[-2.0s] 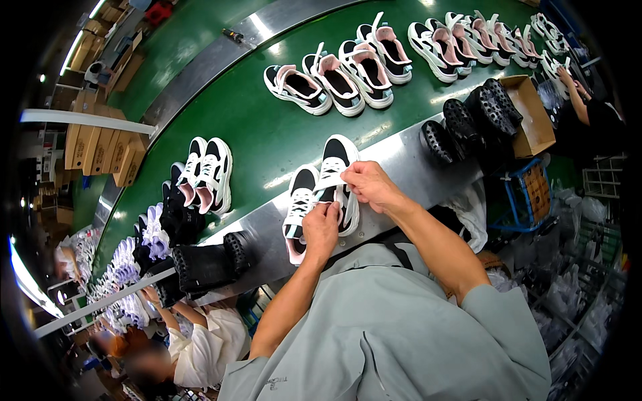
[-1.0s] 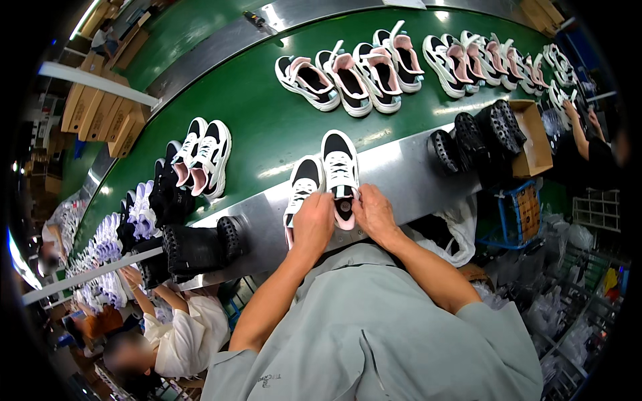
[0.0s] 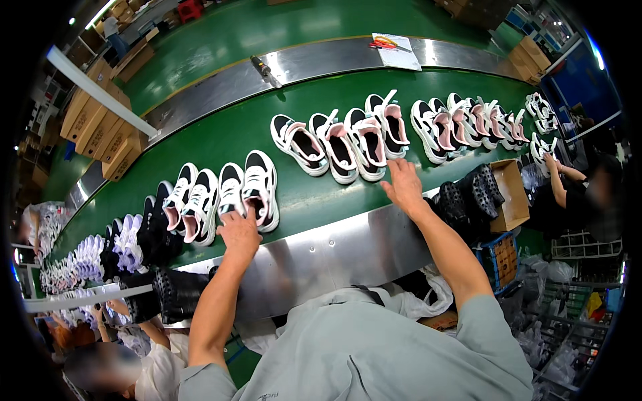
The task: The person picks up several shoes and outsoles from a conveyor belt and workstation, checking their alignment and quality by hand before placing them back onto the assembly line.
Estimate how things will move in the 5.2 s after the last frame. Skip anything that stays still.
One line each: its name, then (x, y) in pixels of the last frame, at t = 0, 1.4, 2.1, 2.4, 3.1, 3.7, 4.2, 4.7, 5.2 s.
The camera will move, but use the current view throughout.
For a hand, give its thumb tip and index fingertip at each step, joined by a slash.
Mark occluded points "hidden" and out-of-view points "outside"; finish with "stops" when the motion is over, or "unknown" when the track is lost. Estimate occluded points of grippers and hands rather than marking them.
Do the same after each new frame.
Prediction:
black and white sneaker: (299, 144) (299, 144) (299, 144) (299, 144) (303, 216) (341, 235) (332, 243) (343, 227) (353, 227)
black and white sneaker: (333, 146) (345, 240) (349, 240) (364, 232) (369, 229) (384, 212) stops
black perforated shoe insert: hidden hidden (370, 266) (379, 243) hidden hidden hidden hidden hidden
black perforated shoe insert: hidden hidden hidden hidden hidden (172, 305) (146, 315) (344, 281) (380, 259)
left hand: (265, 233)/(257, 212) (339, 245)/(336, 222) (357, 231)/(343, 237) (382, 237)/(372, 238) (342, 251)/(334, 233) (212, 307)/(209, 306) (176, 331)/(159, 336) (347, 259)/(337, 243) (360, 219)/(348, 209)
right hand: (384, 184)/(389, 163) (491, 223)/(504, 219) (385, 274)/(399, 276) (373, 256)/(385, 247) (379, 237)/(386, 233) (404, 228)/(410, 224) (346, 253)/(349, 244) (349, 284)/(349, 269) (394, 273)/(406, 263)

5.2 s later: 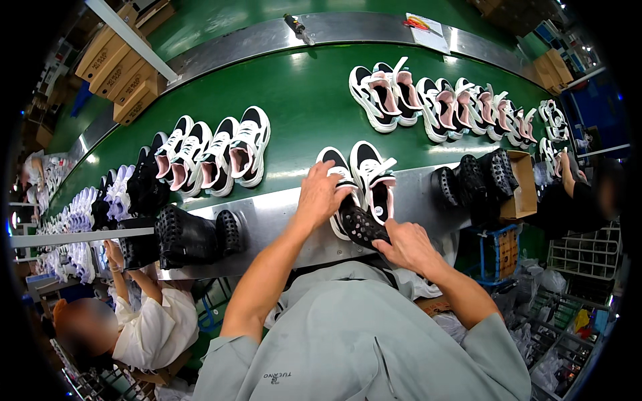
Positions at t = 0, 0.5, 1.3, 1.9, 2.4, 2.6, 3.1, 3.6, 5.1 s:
black and white sneaker: (338, 187) (325, 200) (328, 199) (330, 190) (285, 138) (274, 144) stops
black and white sneaker: (374, 182) (374, 182) (374, 182) (374, 182) (316, 140) (304, 138) stops
black and white sneaker: (373, 98) (373, 98) (373, 98) (373, 98) (373, 98) (373, 98) (371, 95) (335, 193) (347, 204)
black and white sneaker: (398, 93) (398, 93) (398, 93) (398, 93) (398, 93) (398, 93) (396, 94) (377, 198) (402, 188)
left hand: (346, 181)/(336, 169) (335, 190)/(326, 199) (314, 231)/(315, 216) (357, 237)/(365, 218) (317, 175)/(315, 164) (372, 155)/(372, 126) (398, 124)/(391, 113) (359, 240)/(362, 228) (402, 201)/(392, 176)
right hand: (375, 243)/(390, 235) (339, 216)/(342, 208) (338, 209)/(348, 192) (406, 194)/(413, 179) (419, 210)/(416, 206) (427, 227)/(424, 223) (464, 255)/(464, 251) (506, 193)/(521, 188) (407, 198)/(415, 197)

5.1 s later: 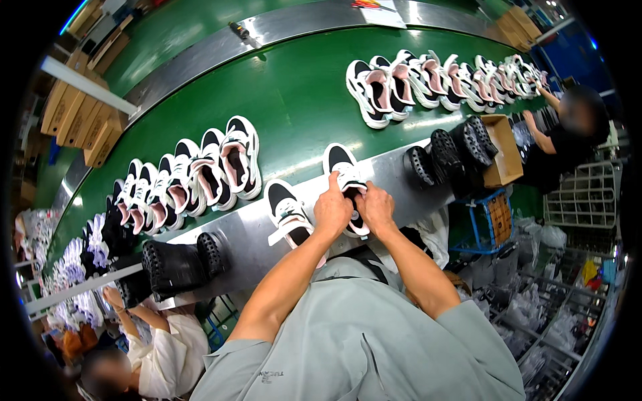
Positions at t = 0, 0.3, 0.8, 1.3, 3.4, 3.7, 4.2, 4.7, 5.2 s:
black and white sneaker: (290, 216) (295, 222) (325, 197) (321, 200) (325, 186) (328, 188) (329, 191) (328, 190) (326, 199)
black and white sneaker: (346, 187) (344, 193) (382, 174) stops
black perforated shoe insert: hidden hidden (149, 282) (137, 294) hidden hidden hidden hidden hidden
left hand: (349, 201)/(334, 176) (303, 258)/(289, 256) (244, 258)/(234, 252) (161, 305)/(147, 312) (339, 214)/(316, 192) (318, 212)/(310, 196) (316, 210)/(319, 202) (339, 218)/(340, 212) (339, 236)/(341, 228)
right hand: (358, 195)/(367, 192) (354, 200)/(362, 197) (377, 213)/(391, 206) (326, 236)/(331, 229) (339, 187)/(339, 169) (333, 203)/(322, 200) (349, 196)/(346, 186) (354, 188)/(354, 197) (349, 198)/(347, 196)

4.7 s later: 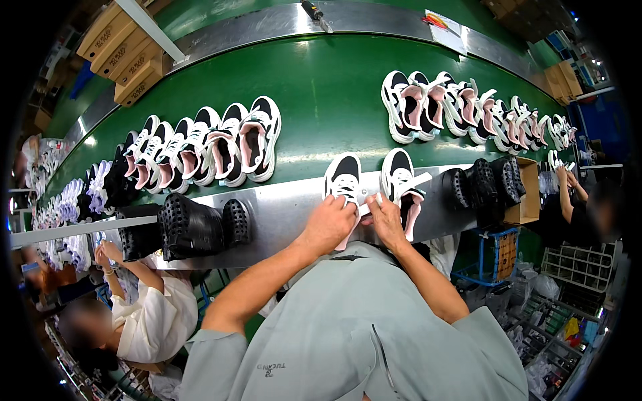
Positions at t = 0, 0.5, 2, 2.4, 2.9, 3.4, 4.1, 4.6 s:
black and white sneaker: (343, 192) (339, 201) (345, 236) (331, 194) (333, 194) (338, 194) stops
black and white sneaker: (402, 191) (402, 191) (402, 191) (402, 191) (414, 192) (400, 195) (390, 185) (387, 183)
left hand: (348, 224)/(350, 218) (343, 241)/(347, 234) (306, 233)/(312, 202) (322, 225)/(312, 214) (346, 225)/(341, 220) (393, 198)/(388, 189) (401, 215)/(404, 209) (395, 209)/(383, 212)
right hand: (370, 197)/(367, 206) (363, 206)/(362, 204) (338, 220)/(347, 215) (340, 224)/(343, 214) (418, 212)/(425, 206) (413, 208)/(411, 196) (399, 209)/(402, 213) (391, 212)/(392, 213)

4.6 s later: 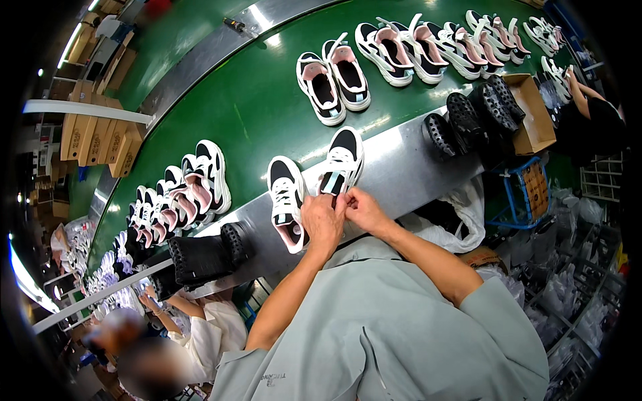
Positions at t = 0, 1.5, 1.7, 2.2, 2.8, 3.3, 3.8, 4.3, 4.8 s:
black and white sneaker: (287, 203) (298, 196) (300, 194) (292, 179) (235, 159) stops
black and white sneaker: (340, 168) (348, 175) (331, 180) (322, 168) (262, 138) stops
black and white sneaker: (320, 89) (320, 89) (320, 89) (320, 89) (320, 89) (307, 156) (322, 174) stops
black and white sneaker: (347, 75) (347, 75) (347, 75) (347, 75) (347, 75) (340, 143) (356, 159) (361, 159) (367, 161)
black perforated shoe insert: hidden hidden hidden hidden hidden (507, 102) (509, 105) (493, 101) (403, 174)
left hand: (342, 197)/(332, 204) (312, 234)/(304, 227) (318, 243)/(311, 232) (324, 217)/(318, 206) (340, 132)/(347, 108) (347, 196)/(343, 179) (337, 163)/(331, 161) (355, 154)/(343, 160) (370, 158)/(367, 156)
right hand: (342, 201)/(347, 200) (361, 198)/(367, 182) (347, 200)/(345, 182) (354, 173)/(352, 155) (366, 111)/(365, 84) (366, 188)/(363, 174) (512, 122)/(530, 119) (500, 132)/(515, 135) (414, 181)/(431, 182)

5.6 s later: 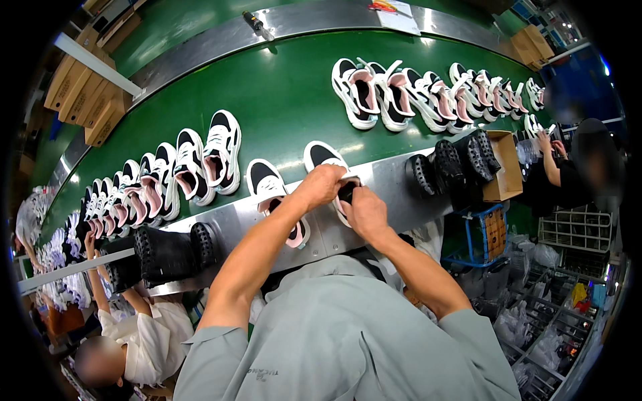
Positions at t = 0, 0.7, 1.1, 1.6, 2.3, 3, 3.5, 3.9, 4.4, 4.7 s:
black and white sneaker: (275, 200) (279, 198) (303, 191) (305, 193) (310, 183) (324, 176) (307, 186) (316, 190) stops
black and white sneaker: (334, 181) (347, 177) (346, 186) (364, 176) stops
black perforated shoe insert: hidden hidden (146, 266) (148, 265) (318, 244) (344, 214) (318, 200) hidden hidden hidden
left hand: (342, 186)/(344, 177) (326, 234)/(305, 218) (315, 240)/(305, 230) (155, 280)/(143, 282) (299, 218)/(287, 201) (321, 184)/(311, 173) (309, 191)/(311, 186) (321, 216)/(296, 190) (305, 219)/(298, 201) (312, 220)/(303, 203)
right hand: (345, 206)/(355, 196) (355, 188)/(367, 185) (362, 204)/(375, 194) (329, 234)/(335, 229) (326, 232)/(320, 229) (353, 229)/(371, 220) (322, 215)/(322, 203) (338, 206)/(344, 189) (331, 210)/(319, 203) (324, 204)/(319, 196)

